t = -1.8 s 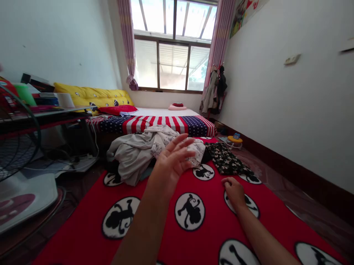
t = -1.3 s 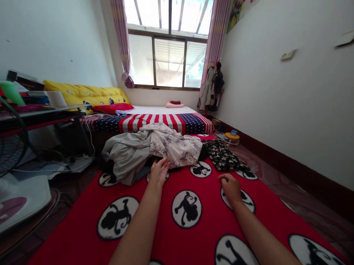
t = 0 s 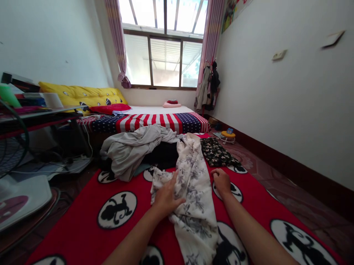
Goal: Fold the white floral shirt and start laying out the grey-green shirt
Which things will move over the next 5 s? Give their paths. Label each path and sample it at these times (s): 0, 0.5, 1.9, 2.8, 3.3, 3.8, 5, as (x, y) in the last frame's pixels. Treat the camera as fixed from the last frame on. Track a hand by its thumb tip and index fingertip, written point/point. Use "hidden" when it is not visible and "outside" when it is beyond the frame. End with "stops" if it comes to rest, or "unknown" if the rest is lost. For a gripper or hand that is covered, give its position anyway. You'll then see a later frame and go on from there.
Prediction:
white floral shirt: (191, 195) (159, 187) (168, 195) (166, 203) (177, 199) (139, 227) (138, 165)
left hand: (182, 198)/(177, 171) (133, 178)/(134, 171) (135, 177)/(136, 169) (154, 184)/(151, 175) (164, 215)/(175, 207) (149, 187)/(157, 174) unknown
right hand: (216, 174)/(210, 174) (216, 175)/(211, 174) (245, 175)/(248, 174) (197, 212)/(187, 211) (169, 191)/(172, 181) (151, 216)/(151, 210) (190, 86)/(172, 96)

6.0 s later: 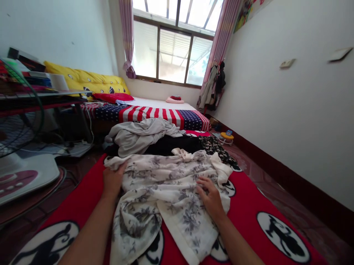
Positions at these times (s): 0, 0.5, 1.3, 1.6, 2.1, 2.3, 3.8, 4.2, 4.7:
white floral shirt: (169, 191) (151, 193) (168, 195) (175, 187) (171, 188) (170, 188) (163, 195) (169, 190) (160, 200)
left hand: (129, 163)/(124, 162) (80, 165)/(70, 160) (173, 150)/(172, 151) (189, 147)/(187, 136) (141, 181)/(141, 178) (96, 204)/(94, 199) (169, 250)/(179, 220) (124, 218)/(139, 200) (56, 251)/(59, 247)
right hand: (199, 187)/(196, 184) (207, 185)/(204, 184) (208, 181)/(206, 178) (218, 179)/(221, 175) (216, 182)/(217, 177) (212, 185)/(211, 183) (228, 213)/(223, 208) (248, 191)/(246, 187) (249, 199)/(242, 194)

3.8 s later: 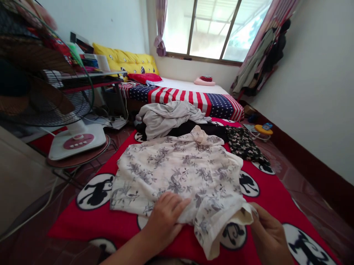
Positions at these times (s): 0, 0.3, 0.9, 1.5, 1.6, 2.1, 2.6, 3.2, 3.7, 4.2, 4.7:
white floral shirt: (180, 177) (186, 174) (177, 180) (176, 165) (179, 166) (174, 162) (171, 164) (169, 165) (170, 163) (176, 163) (175, 165)
left hand: (179, 220)/(191, 201) (147, 185)/(159, 175) (105, 191)/(106, 190) (110, 165)/(106, 159) (127, 165)/(127, 158) (199, 167)/(196, 153) (190, 160)/(192, 158) (195, 163)/(196, 159) (199, 167)/(199, 162) (186, 165)/(190, 157) (147, 186)/(162, 177)
right hand: (245, 213)/(239, 206) (278, 199)/(276, 195) (276, 208)/(268, 200) (240, 195)/(242, 191) (237, 194)/(239, 188) (242, 197)/(235, 184) (240, 171)/(242, 176) (226, 167)/(227, 160) (230, 197)/(228, 190) (232, 190)/(228, 182) (238, 183)/(230, 177)

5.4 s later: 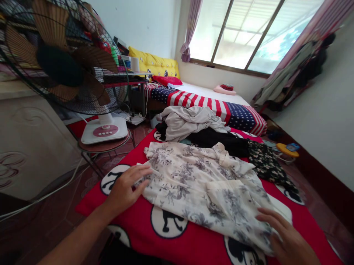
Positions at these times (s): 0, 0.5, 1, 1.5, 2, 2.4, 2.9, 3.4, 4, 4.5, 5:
white floral shirt: (202, 185) (204, 183) (204, 183) (205, 184) (205, 184) (205, 184) (205, 183) (205, 183) (204, 184) (201, 186) (199, 177)
left hand: (146, 180)/(152, 171) (158, 155)/(153, 144) (146, 146)/(147, 144) (157, 157)/(158, 160) (145, 162)/(146, 154) (157, 152)/(157, 146) (132, 150)/(130, 155) (141, 191)/(142, 175) (132, 208)/(135, 206) (147, 213)/(154, 198) (148, 157)/(150, 153)
right hand: (269, 233)/(255, 219) (204, 208)/(200, 207) (205, 207)/(201, 207) (205, 208)/(201, 207) (204, 207)/(201, 207) (205, 207)/(201, 207) (202, 211)/(200, 208) (182, 193)/(177, 186) (188, 228)/(180, 222) (199, 228)/(195, 218) (213, 178)/(211, 176)

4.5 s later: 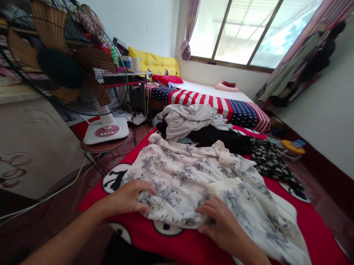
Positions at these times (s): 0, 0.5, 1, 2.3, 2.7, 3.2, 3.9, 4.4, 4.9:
white floral shirt: (202, 184) (200, 175) (197, 176) (202, 179) (191, 174) (186, 174) (187, 175) (185, 175) (183, 176)
left hand: (148, 211)/(155, 196) (148, 156)/(150, 152) (190, 192)/(197, 190) (155, 179)/(152, 163) (213, 197)/(221, 178) (213, 217)/(223, 194) (215, 203)/(221, 188) (214, 195)/(220, 184) (241, 192)/(238, 172)
right hand: (199, 226)/(195, 216) (213, 175)/(212, 174) (230, 189)/(237, 177) (227, 200)/(232, 186) (226, 200)/(232, 185) (296, 219)/(293, 213) (295, 237)/(297, 245) (286, 229)/(286, 233) (284, 233)/(284, 228)

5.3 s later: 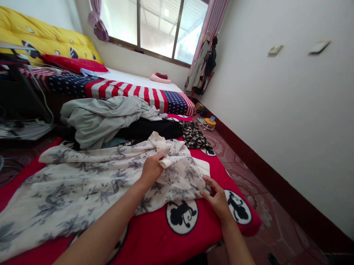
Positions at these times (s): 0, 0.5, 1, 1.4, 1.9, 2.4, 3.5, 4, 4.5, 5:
white floral shirt: (119, 183) (121, 183) (130, 181) (126, 182) (133, 181) (123, 184) (127, 189) (129, 187) (130, 189) (131, 190)
left hand: (164, 163)/(167, 161) (164, 155)/(159, 151) (138, 191)/(139, 170) (80, 225)/(84, 208) (29, 253)/(32, 250) (121, 188)/(128, 177) (129, 181)/(133, 174) (127, 180)/(132, 175) (75, 149)/(81, 144) (84, 153)/(75, 154)
right hand: (201, 191)/(203, 178) (210, 180)/(212, 179) (182, 184)/(180, 179) (176, 183)/(175, 180) (169, 205)/(168, 201) (165, 164)/(165, 164) (191, 168)/(187, 167) (164, 171)/(168, 161) (166, 171)/(168, 168) (165, 171)/(166, 166)

